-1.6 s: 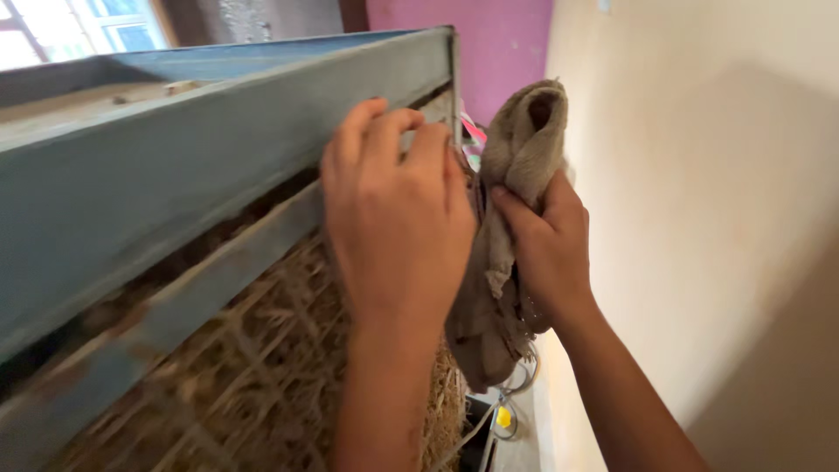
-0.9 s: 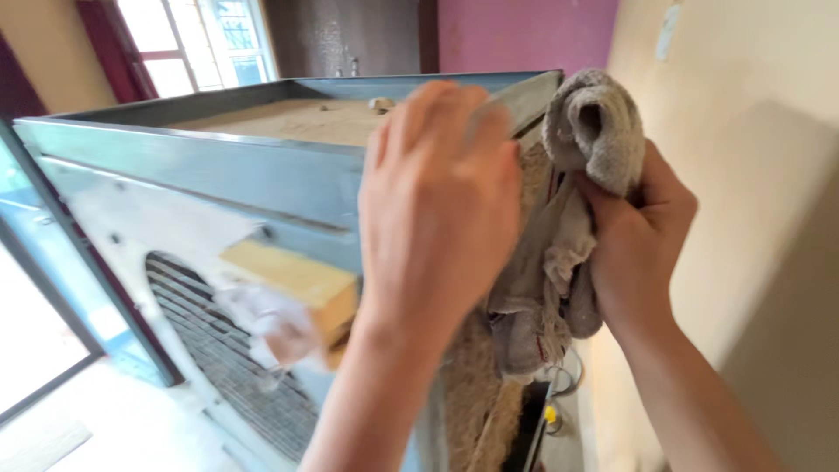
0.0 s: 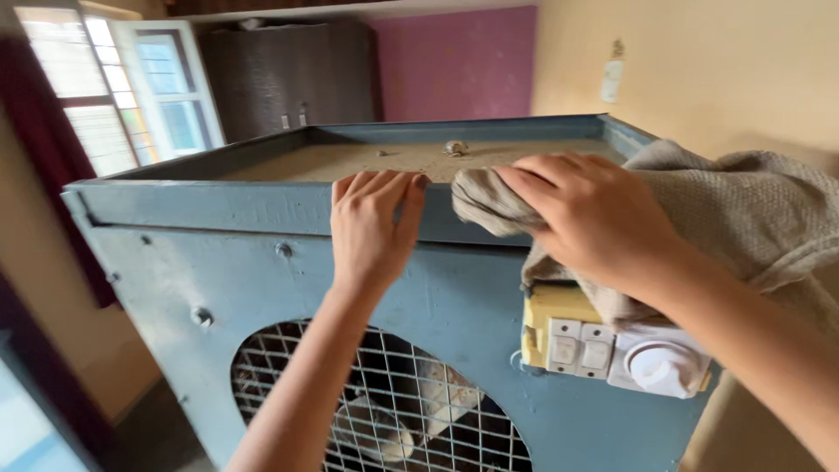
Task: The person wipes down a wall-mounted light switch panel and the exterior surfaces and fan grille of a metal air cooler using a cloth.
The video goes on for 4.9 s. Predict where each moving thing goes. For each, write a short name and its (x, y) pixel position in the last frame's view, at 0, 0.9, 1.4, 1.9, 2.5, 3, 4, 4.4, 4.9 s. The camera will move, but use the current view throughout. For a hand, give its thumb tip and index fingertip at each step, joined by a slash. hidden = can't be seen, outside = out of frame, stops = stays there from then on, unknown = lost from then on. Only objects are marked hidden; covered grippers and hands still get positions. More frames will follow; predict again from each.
beige cloth with red and blue stripes: (675, 216) (678, 252) (642, 438) (537, 429) (540, 397) (541, 413) (567, 435) (541, 441) outside
left hand: (422, 183)/(424, 185) (449, 195)/(416, 173) (568, 351)/(529, 186) (554, 332)/(521, 178) (519, 310)/(523, 183) (522, 312)/(521, 180) (521, 309)/(516, 180) (515, 305)/(506, 183) (540, 189)/(507, 187)
right hand: (527, 219)/(502, 163) (640, 227)/(589, 227) (731, 422)/(718, 329) (553, 366)/(577, 355) (575, 383)/(571, 339) (588, 396)/(576, 353) (612, 399)/(613, 358) (601, 408)/(604, 363) (796, 407)/(823, 377)

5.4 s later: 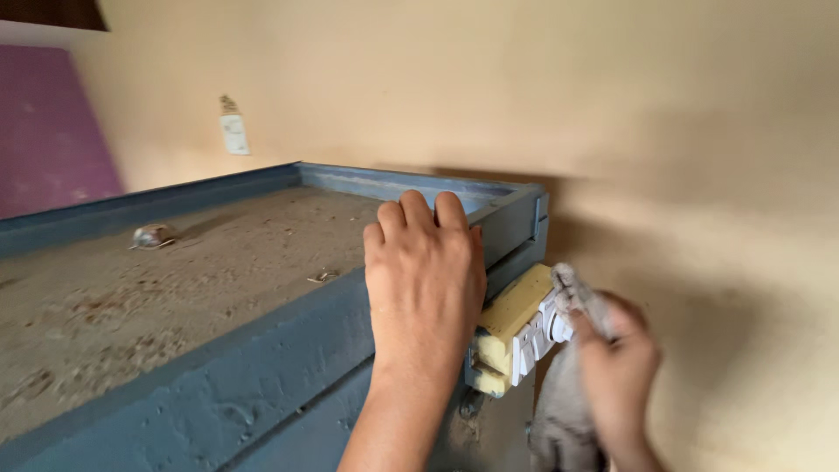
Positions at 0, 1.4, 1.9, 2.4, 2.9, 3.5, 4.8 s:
beige cloth with red and blue stripes: (572, 367) (597, 397) (622, 421) (592, 372) (572, 375) (516, 415) outside
left hand: (472, 232)/(439, 233) (626, 261)/(586, 321) (628, 256)/(577, 312) (474, 236)/(473, 221) (436, 268)/(443, 270) (444, 252)/(449, 263) (454, 250)/(464, 260)
right hand: (582, 312)/(591, 294) (587, 360)/(580, 324) (599, 364)/(579, 331) (543, 311)/(545, 299) (526, 332)/(518, 315) (514, 386)/(486, 345) (527, 435)/(521, 384)

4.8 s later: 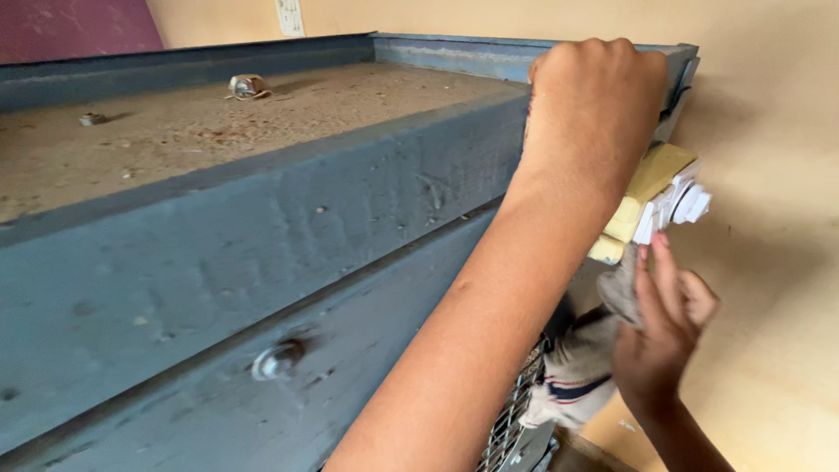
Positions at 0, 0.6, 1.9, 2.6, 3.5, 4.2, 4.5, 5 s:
beige cloth with red and blue stripes: (593, 341) (611, 281) (503, 321) (539, 312) (518, 283) hidden hidden hidden
left hand: (597, 108)/(608, 118) (586, 64)/(541, 98) (429, 205)/(344, 160) (468, 191)/(354, 172) (419, 189)/(320, 69) unknown
right hand: (638, 303)/(648, 253) (615, 93)/(614, 56) (448, 304)/(485, 262) (478, 253)/(525, 165) (438, 130)/(455, 127) unknown

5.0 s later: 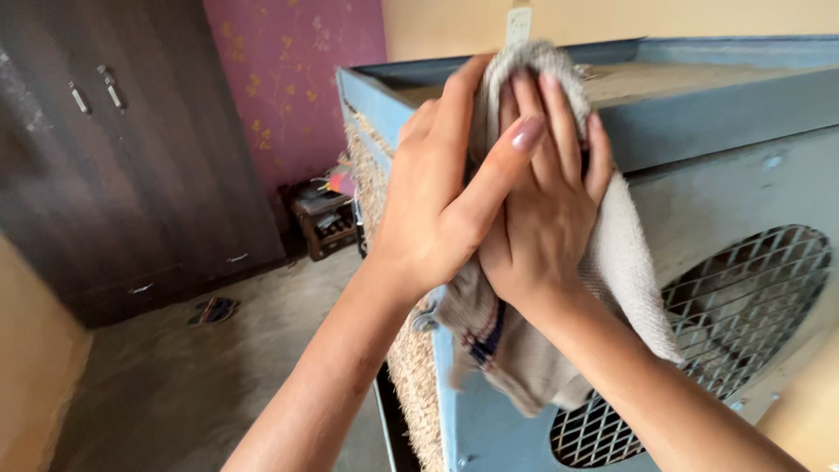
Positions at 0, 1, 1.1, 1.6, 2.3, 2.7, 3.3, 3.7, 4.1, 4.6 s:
beige cloth with red and blue stripes: (551, 256) (580, 369) (590, 337) (575, 371) (556, 448) (648, 343) (577, 278) (680, 275) (633, 253) (712, 219)
left hand: (524, 136)/(492, 72) (493, 300)/(414, 208) (497, 300)/(415, 210) (500, 331)/(417, 233) (528, 343)/(436, 269) (653, 427)/(594, 300) (614, 268)/(595, 194) (782, 197)/(806, 141) (685, 243)/(731, 162) (798, 246)/outside
right hand: (487, 186)/(516, 113) (506, 388)/(486, 352) (512, 353)/(507, 310) (515, 371)/(506, 334) (540, 433)/(527, 418) (690, 298)/(700, 242) (736, 137)/(754, 74) (734, 177)/(760, 103) (808, 178)/(828, 85) (838, 154)/(830, 92)

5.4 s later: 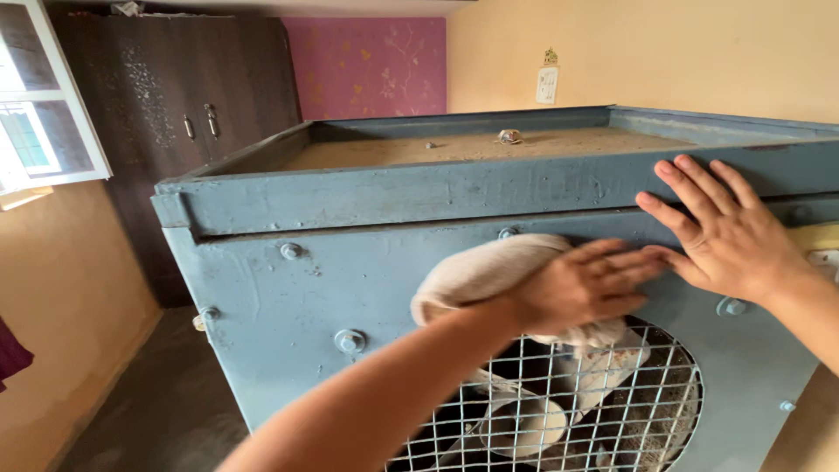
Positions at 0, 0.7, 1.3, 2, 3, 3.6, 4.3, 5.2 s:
beige cloth with red and blue stripes: (524, 286) (403, 297) (328, 320) (347, 391) (326, 469) outside outside (276, 316)
left hand: (615, 313)/(645, 297) (505, 314)/(525, 306) (415, 311)/(440, 301) (370, 331)/(377, 279) (229, 365)/(263, 409) (220, 360)/(250, 419) (203, 348)/(258, 392) (196, 282)/(157, 237)
right hand: (657, 252)/(645, 199) (592, 304)/(598, 280) (516, 337)/(521, 317) (362, 394)/(405, 315) outside outside outside (267, 302)/(255, 288)

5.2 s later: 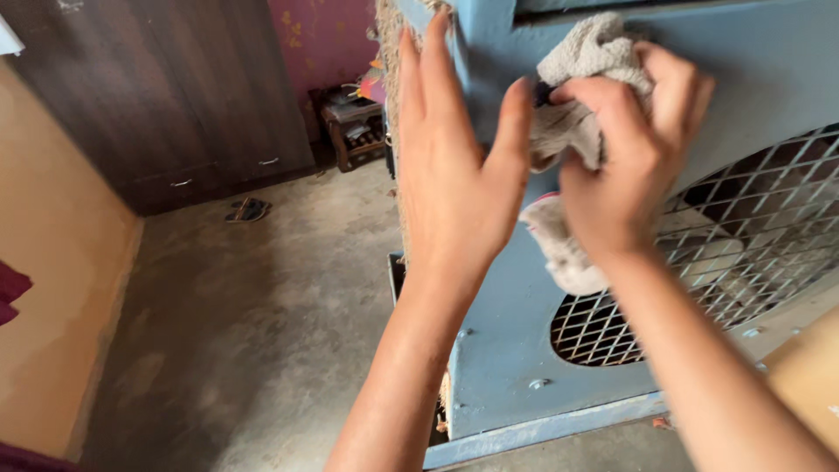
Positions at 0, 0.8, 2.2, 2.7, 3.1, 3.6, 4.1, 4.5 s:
beige cloth with red and blue stripes: (586, 144) (588, 169) (709, 320) (700, 320) (646, 407) (582, 396) (660, 390) (811, 241)
left hand: (516, 92)/(422, 26) outside (682, 352)/(658, 278) (705, 304)/(706, 269) (618, 371)/(616, 355) (560, 375)/(577, 355) (602, 355)/(616, 338) (660, 220)/(688, 181)
right hand: (554, 131)/(551, 109) (594, 130)/(590, 109) (768, 280)/(769, 261) (666, 383)/(747, 301) (664, 402)/(680, 378) (572, 388)/(605, 390) (657, 387)/(687, 369) (807, 237)/outside

